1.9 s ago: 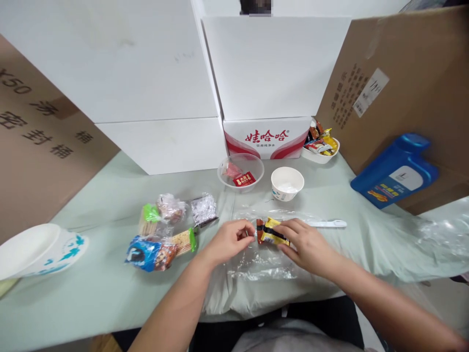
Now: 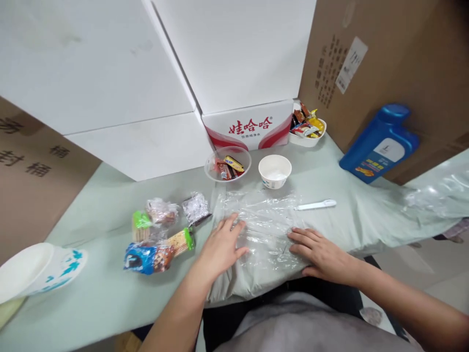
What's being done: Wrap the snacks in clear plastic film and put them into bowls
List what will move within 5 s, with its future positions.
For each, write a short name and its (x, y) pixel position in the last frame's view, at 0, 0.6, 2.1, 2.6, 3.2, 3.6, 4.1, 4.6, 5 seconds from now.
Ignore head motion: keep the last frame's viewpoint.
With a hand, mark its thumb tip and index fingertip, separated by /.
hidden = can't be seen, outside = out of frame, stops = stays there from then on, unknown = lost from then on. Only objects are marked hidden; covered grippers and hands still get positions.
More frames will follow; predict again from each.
clear plastic film sheet: (264, 238) (274, 245) (266, 236) (272, 240) (272, 228) (272, 227) (277, 240) (285, 236) (279, 227)
left hand: (245, 248)/(246, 225) (227, 298)/(233, 301) (259, 252)/(257, 227) (237, 272)/(241, 265) (234, 227)/(232, 224) (250, 233)/(252, 229) (261, 242)/(263, 235) (285, 280)/(290, 257) (279, 273)/(282, 245)
right hand: (301, 276)/(290, 252) (315, 256)/(304, 256) (279, 246)/(270, 220) (313, 257)/(303, 248) (305, 217)/(304, 213) (291, 235)/(287, 217) (319, 263)/(307, 250) (298, 239)/(292, 241) (273, 208)/(272, 208)

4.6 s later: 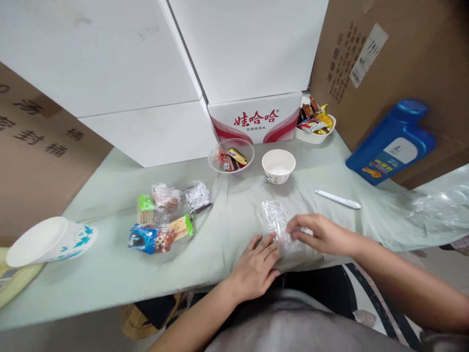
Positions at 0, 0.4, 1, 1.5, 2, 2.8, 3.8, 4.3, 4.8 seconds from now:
clear plastic film sheet: (280, 230) (276, 221) (275, 222) (260, 203) (267, 208) (263, 206) (278, 152) (278, 164) (278, 164)
dark brown snack packet: (199, 198) (199, 198) (199, 198) (199, 198) (199, 198) (199, 198) (199, 198) (199, 198) (232, 196)
clear plastic film sheet: (198, 195) (198, 195) (198, 195) (198, 195) (198, 195) (198, 195) (198, 195) (198, 195) (232, 193)
left hand: (278, 273)/(285, 252) (273, 266)/(278, 240) (272, 226)/(272, 226) (254, 211)/(258, 207) (252, 217)/(264, 218) (260, 215)/(264, 215) (267, 156)/(271, 159) (244, 188)/(248, 183) (230, 209)/(237, 196)
right hand: (293, 234)/(287, 236) (272, 203)/(271, 203) (274, 200)/(273, 196) (267, 224)/(262, 219) (272, 204)/(267, 204) (266, 208)/(260, 203) (274, 204)/(274, 199) stops

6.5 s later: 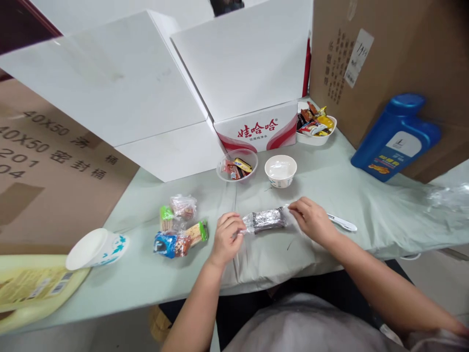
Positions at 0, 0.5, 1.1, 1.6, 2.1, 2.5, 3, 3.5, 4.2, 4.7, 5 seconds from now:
dark brown snack packet: (268, 220) (272, 221) (272, 222) (272, 222) (272, 222) (273, 225) (258, 211) (231, 169) (244, 165) stops
clear plastic film sheet: (267, 220) (267, 222) (272, 236) (271, 239) (274, 244) (269, 235) (269, 235) (269, 235) (266, 240) (268, 239) (273, 242)
left hand: (241, 229)/(247, 231) (241, 229)/(247, 220) (267, 270)/(276, 266) (264, 267)/(264, 268) (253, 244)/(250, 230) (267, 235)/(273, 218) (252, 214)/(254, 203) (236, 176)/(229, 164) (257, 231)/(258, 211) (241, 283)/(247, 269) (230, 267)/(234, 270)
right hand: (291, 210)/(289, 211) (291, 220)/(290, 207) (294, 258)/(294, 261) (297, 249)/(288, 229) (289, 218)/(280, 202) (275, 238)/(266, 212) (278, 236)/(273, 205) (278, 235)/(273, 210) (278, 251)/(271, 215) (316, 265)/(306, 254) (324, 255)/(321, 259)

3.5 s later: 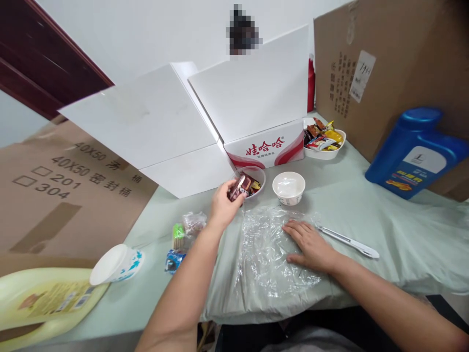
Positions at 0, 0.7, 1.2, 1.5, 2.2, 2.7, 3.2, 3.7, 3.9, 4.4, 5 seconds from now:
dark brown snack packet: (239, 188) (252, 183) stops
clear plastic film sheet: (277, 252) (274, 265) (276, 265) (280, 270) (275, 256) (278, 258) (280, 254) (276, 257) (276, 255) (275, 250) (274, 251)
left hand: (244, 195)/(237, 183) (267, 252)/(267, 230) (249, 313)/(255, 296) (238, 293)/(241, 297) (240, 247)/(239, 238) (274, 268)/(279, 254) (277, 271)/(279, 248) (263, 267)/(258, 241) (256, 289)/(257, 271) (240, 264)/(242, 263) (234, 242)/(233, 242)
right hand: (288, 258)/(282, 230) (288, 277)/(280, 234) (332, 297)/(320, 283) (341, 287)/(338, 291) (316, 235)/(311, 227) (319, 234)/(313, 227) (328, 230)/(317, 223) (303, 273)/(299, 237) (321, 275)/(314, 258) (325, 262)/(321, 261) (316, 240)/(316, 234)

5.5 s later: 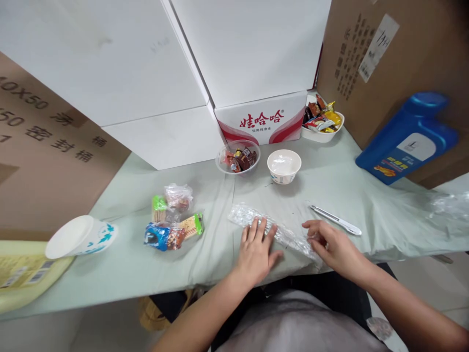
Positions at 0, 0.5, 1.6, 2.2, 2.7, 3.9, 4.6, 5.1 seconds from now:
clear plastic film sheet: (274, 232) (271, 227) (264, 225) (276, 242) (270, 225) (277, 158) (284, 167) (284, 167)
left hand: (280, 250)/(277, 227) (284, 269)/(290, 241) (259, 233)/(268, 227) (263, 236)/(274, 234) (261, 235)/(271, 235) (255, 225)/(260, 228) (259, 227)/(262, 228) (170, 225)/(161, 214)
right hand: (312, 238)/(309, 237) (279, 209)/(275, 213) (275, 263)/(263, 234) (289, 266)/(280, 262) (273, 216)/(274, 217) (284, 161)/(277, 159) (306, 192)/(307, 188) (318, 212)/(319, 205)

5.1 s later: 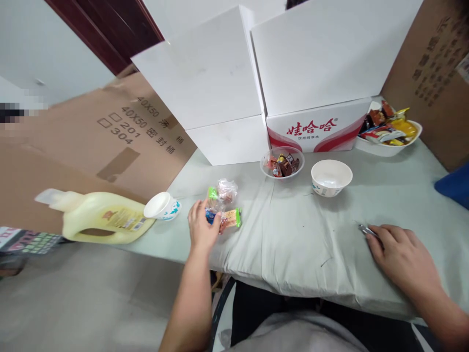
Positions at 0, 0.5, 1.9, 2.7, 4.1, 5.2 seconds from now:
blue and brown snack packet: (215, 219) (235, 226) (297, 235) (298, 237) (280, 223) (278, 165)
clear plastic film sheet: (216, 217) (236, 222) (291, 229) (289, 233) (282, 254) (280, 252)
left hand: (218, 213)/(213, 202) (240, 225)/(232, 219) (267, 216)/(264, 217) (239, 233)/(234, 223) (274, 227)/(282, 216) (271, 177)/(276, 171)
right hand: (367, 237)/(368, 229) (366, 234)/(367, 227) (323, 258)/(317, 246) (346, 224)/(339, 220) (319, 230)/(307, 223) (318, 229)/(309, 218)

